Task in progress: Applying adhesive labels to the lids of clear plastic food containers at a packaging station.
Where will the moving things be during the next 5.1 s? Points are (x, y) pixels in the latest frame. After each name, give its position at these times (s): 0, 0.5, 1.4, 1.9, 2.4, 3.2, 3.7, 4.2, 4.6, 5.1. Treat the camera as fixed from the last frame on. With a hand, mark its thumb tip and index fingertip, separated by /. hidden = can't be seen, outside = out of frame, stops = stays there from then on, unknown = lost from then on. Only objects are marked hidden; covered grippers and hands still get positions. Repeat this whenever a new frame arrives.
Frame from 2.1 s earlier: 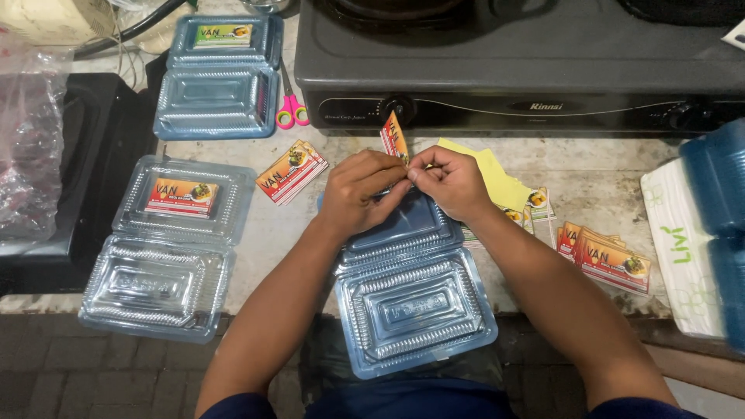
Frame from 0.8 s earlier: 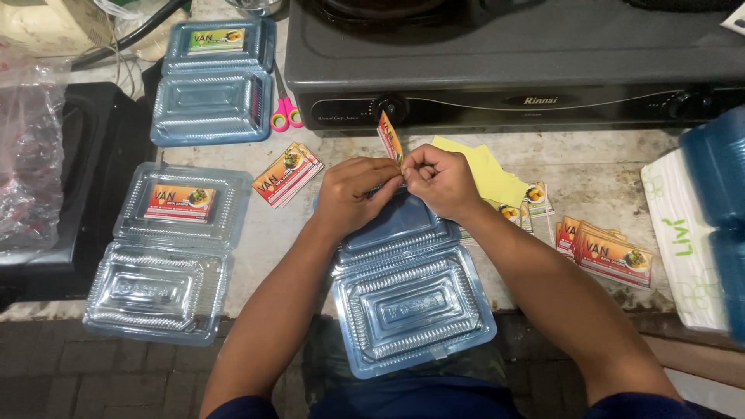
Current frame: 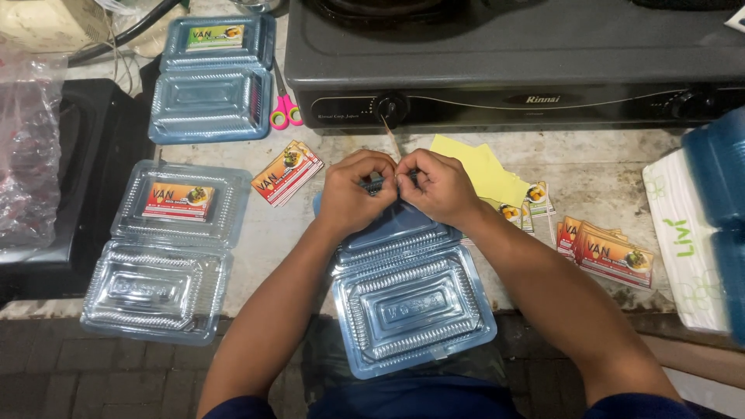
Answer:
orange and red VAN label: (392, 140) (416, 177) (364, 187) (384, 216) stops
yellow label backing paper: hidden (485, 160) (472, 192) stops
left hand: (394, 176)/(392, 183) (383, 187)/(380, 188) (391, 218)/(387, 203) (368, 230)/(353, 217) (364, 224)/(362, 225) (362, 228)/(342, 208) (363, 227)/(342, 209) (365, 231)/(344, 214) (367, 238)/(335, 202) (383, 228)/(336, 193)
right hand: (400, 179)/(403, 177) (510, 153)/(519, 158) (396, 215)/(400, 191) (410, 213)/(409, 199) (412, 219)/(405, 194) (413, 220)/(406, 189) (411, 218)/(405, 189) (408, 229)/(404, 192) (408, 230)/(405, 186) (380, 222)/(393, 169)

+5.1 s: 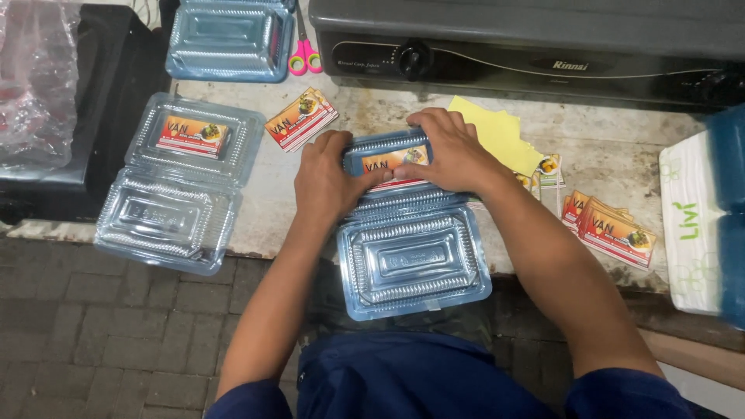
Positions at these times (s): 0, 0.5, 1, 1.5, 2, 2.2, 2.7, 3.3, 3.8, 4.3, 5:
left hand: (394, 179)/(351, 141) (364, 151)/(359, 143) (361, 144)/(359, 143) (377, 152)/(360, 143) (380, 150)/(361, 144) (391, 157)/(359, 142) (388, 164)/(359, 141) (379, 159)/(356, 143) (377, 155)/(357, 142) stops
right hand: (391, 173)/(410, 123) (410, 139)/(410, 130) (422, 136)/(413, 127) (401, 153)/(409, 129) (402, 142)/(410, 130) (401, 149)/(409, 130) (424, 192)/(416, 128) (445, 181)/(445, 173) (445, 189)/(452, 184) (449, 124)/(447, 119) (462, 123)/(451, 121)

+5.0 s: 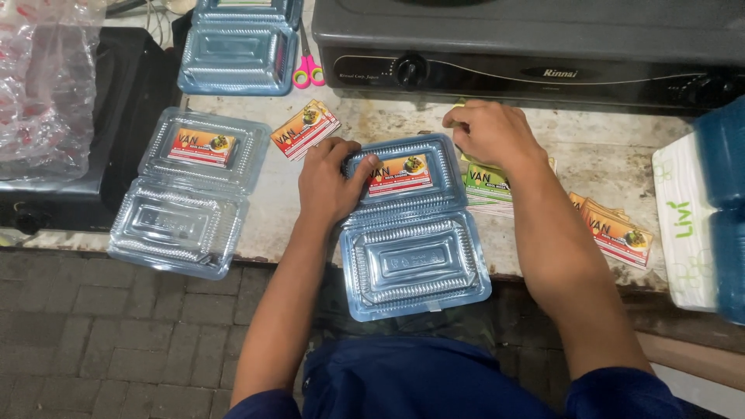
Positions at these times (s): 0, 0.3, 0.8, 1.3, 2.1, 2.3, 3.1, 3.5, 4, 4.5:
yellow label backing paper: hidden hidden (475, 135) (464, 154) stops
left hand: (375, 157)/(359, 150) (375, 157)/(359, 150) (375, 157)/(359, 149) (374, 158)/(359, 150) (487, 405)/(523, 381) (469, 372)/(500, 354) (415, 198)/(406, 167) (364, 170)/(335, 160) (362, 170)/(335, 146) (344, 155)/(332, 141)
right hand: (459, 130)/(449, 128) (456, 127)/(455, 122) (466, 124)/(473, 125) (490, 90)/(469, 103) (453, 111)/(458, 111) (454, 113)/(459, 113) (439, 140)/(445, 131) (434, 168)/(443, 126) (433, 167)/(440, 134) (435, 161)/(443, 126)

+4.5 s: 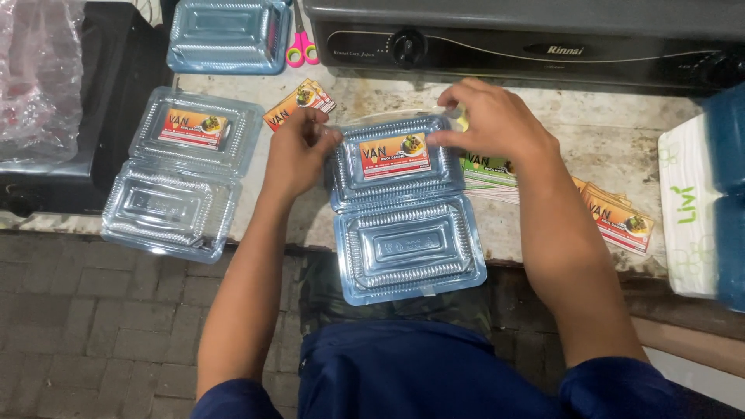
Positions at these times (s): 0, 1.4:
left hand: (337, 138)/(324, 123) (322, 193)/(318, 193)
right hand: (430, 143)/(440, 107) (463, 170)/(474, 185)

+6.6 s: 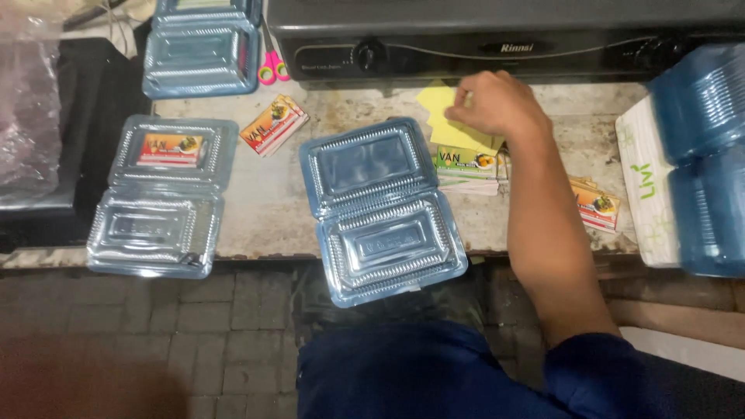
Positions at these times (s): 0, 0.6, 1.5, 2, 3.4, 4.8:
orange and red VAN label: (274, 126) (285, 122) (322, 104) (382, 106) (391, 61) (367, 73)
right hand: (444, 114)/(455, 112) (450, 120)/(462, 114) (417, 110)/(419, 105) (398, 109)/(406, 96) (392, 112)/(391, 106) (393, 118)/(392, 114)

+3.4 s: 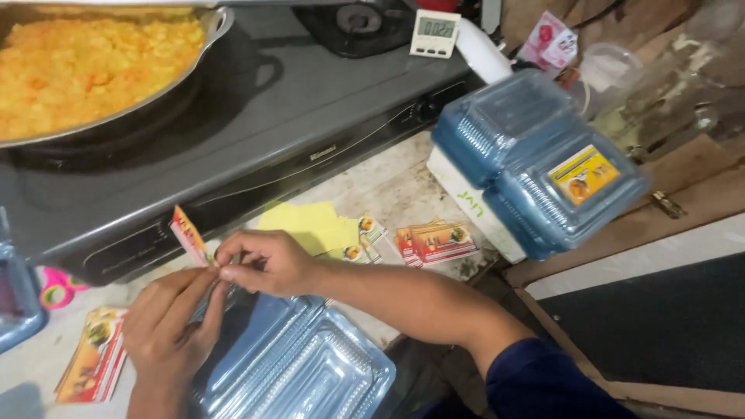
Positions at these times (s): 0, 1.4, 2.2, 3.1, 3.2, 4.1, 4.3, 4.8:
orange and red VAN label: (191, 236) (170, 259) (165, 267) (167, 260) (167, 260) (173, 257) (171, 257) (165, 259)
left hand: (224, 278)/(215, 274) (204, 298)/(205, 294) (211, 298)/(209, 293) (205, 293)/(202, 290) (205, 293)/(202, 290) (208, 292)/(206, 291) (203, 292)/(202, 290) (200, 292)/(199, 291)

